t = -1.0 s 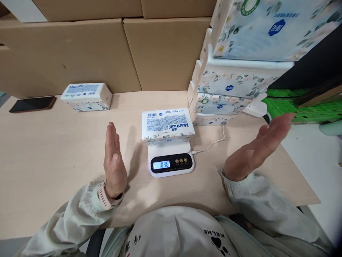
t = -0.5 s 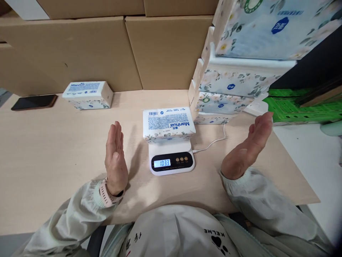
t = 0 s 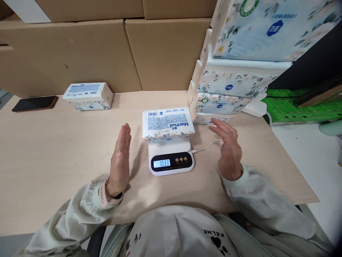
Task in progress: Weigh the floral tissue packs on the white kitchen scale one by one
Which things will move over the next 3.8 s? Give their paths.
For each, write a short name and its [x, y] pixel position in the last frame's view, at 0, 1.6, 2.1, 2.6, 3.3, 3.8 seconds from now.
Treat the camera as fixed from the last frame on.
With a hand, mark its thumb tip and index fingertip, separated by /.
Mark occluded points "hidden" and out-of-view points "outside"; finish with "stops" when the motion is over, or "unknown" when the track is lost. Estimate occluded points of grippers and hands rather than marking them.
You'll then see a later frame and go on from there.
floral tissue pack: [88, 96] [88, 96] [105, 108] [146, 109] [170, 126] [170, 126]
right hand: [223, 142]/[205, 127] [208, 145]/[186, 139] unknown

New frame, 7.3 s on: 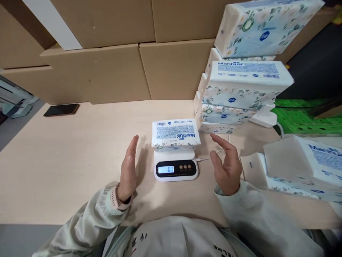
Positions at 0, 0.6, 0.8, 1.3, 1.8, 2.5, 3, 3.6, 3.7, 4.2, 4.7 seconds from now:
floral tissue pack: [175, 134] [175, 134] [175, 134] [175, 134] [175, 134] [165, 134] [106, 150] [103, 107] [106, 107] stops
floral tissue pack: [245, 84] [245, 84] [245, 84] [245, 84] [245, 84] [245, 84] [245, 84] [245, 84] [245, 84] [190, 113] [175, 135]
left hand: [130, 153]/[136, 137] [128, 154]/[137, 144] [129, 154]/[136, 144] [130, 155]/[136, 146] [132, 153]/[138, 143] [141, 140]/[152, 129] [117, 166]/[99, 145] [133, 103]/[120, 87] [151, 90]/[145, 78] [151, 145]/[176, 112] [141, 160]/[144, 135]
right hand: [211, 153]/[216, 137] [214, 153]/[216, 142] [214, 153]/[216, 143] [214, 154]/[214, 145] [212, 153]/[213, 143] [188, 145]/[187, 141] [115, 164]/[116, 154] [251, 128]/[279, 106] [284, 108]/[305, 85] [229, 140]/[230, 104] [204, 152]/[203, 133]

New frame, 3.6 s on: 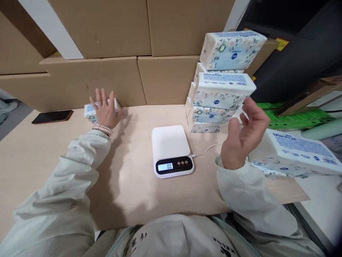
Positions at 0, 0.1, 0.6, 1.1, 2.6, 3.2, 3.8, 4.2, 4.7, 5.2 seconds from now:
floral tissue pack: [222, 90] [222, 90] [187, 110] [172, 134] [172, 134] [172, 134] [172, 134] [172, 134] [161, 123] [129, 109]
left hand: [132, 107]/[119, 93] [150, 95]/[142, 85] [164, 128]/[175, 110] [145, 155]/[145, 134] [129, 153]/[134, 139] [132, 153]/[135, 139] [131, 155]/[136, 140] [131, 155]/[137, 141] [150, 131]/[148, 117] [140, 117]/[133, 106]
right hand: [231, 120]/[247, 103] [251, 106]/[262, 90] [216, 129]/[215, 104] [198, 145]/[196, 129] [216, 143]/[208, 134] [216, 143]/[207, 138] [217, 142]/[203, 140] [216, 142]/[202, 141] [174, 127]/[176, 115] [134, 106]/[135, 106]

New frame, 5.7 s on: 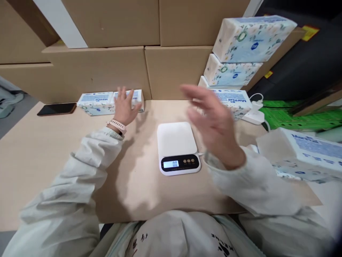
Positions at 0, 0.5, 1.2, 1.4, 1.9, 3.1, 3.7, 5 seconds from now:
floral tissue pack: [232, 102] [223, 100] [180, 125] [180, 125] [180, 125] [180, 125] [180, 125] [126, 80]
right hand: [185, 102]/[179, 89] [242, 112]/[236, 102] [220, 143]/[228, 123] [229, 142]/[233, 124] [236, 140]/[236, 123] [229, 142]/[212, 139] [227, 142]/[212, 141] [142, 99]/[146, 74]

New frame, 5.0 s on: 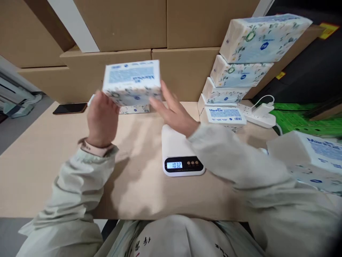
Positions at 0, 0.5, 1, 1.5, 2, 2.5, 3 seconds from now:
floral tissue pack: [133, 82] [96, 95] [101, 89] stops
floral tissue pack: [223, 118] [223, 118] [223, 118] [223, 109] [183, 129] stops
left hand: [101, 86]/[120, 84] [79, 75]/[90, 86] [188, 88]/[193, 90] [208, 102]/[223, 96] [155, 132]/[163, 123] [141, 133]/[152, 127] [140, 133]/[157, 132]

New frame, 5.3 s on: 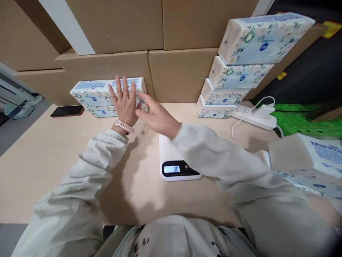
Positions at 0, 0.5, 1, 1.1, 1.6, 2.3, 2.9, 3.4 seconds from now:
floral tissue pack: [310, 163] outside [244, 117] [199, 127] [182, 133] stops
left hand: [150, 98]/[139, 81] [303, 127]/[316, 144] [228, 104]/[237, 118] [177, 119]/[194, 126] [144, 131]/[156, 128] [130, 144]/[139, 146] [131, 146]/[137, 151] [134, 147]/[139, 153]

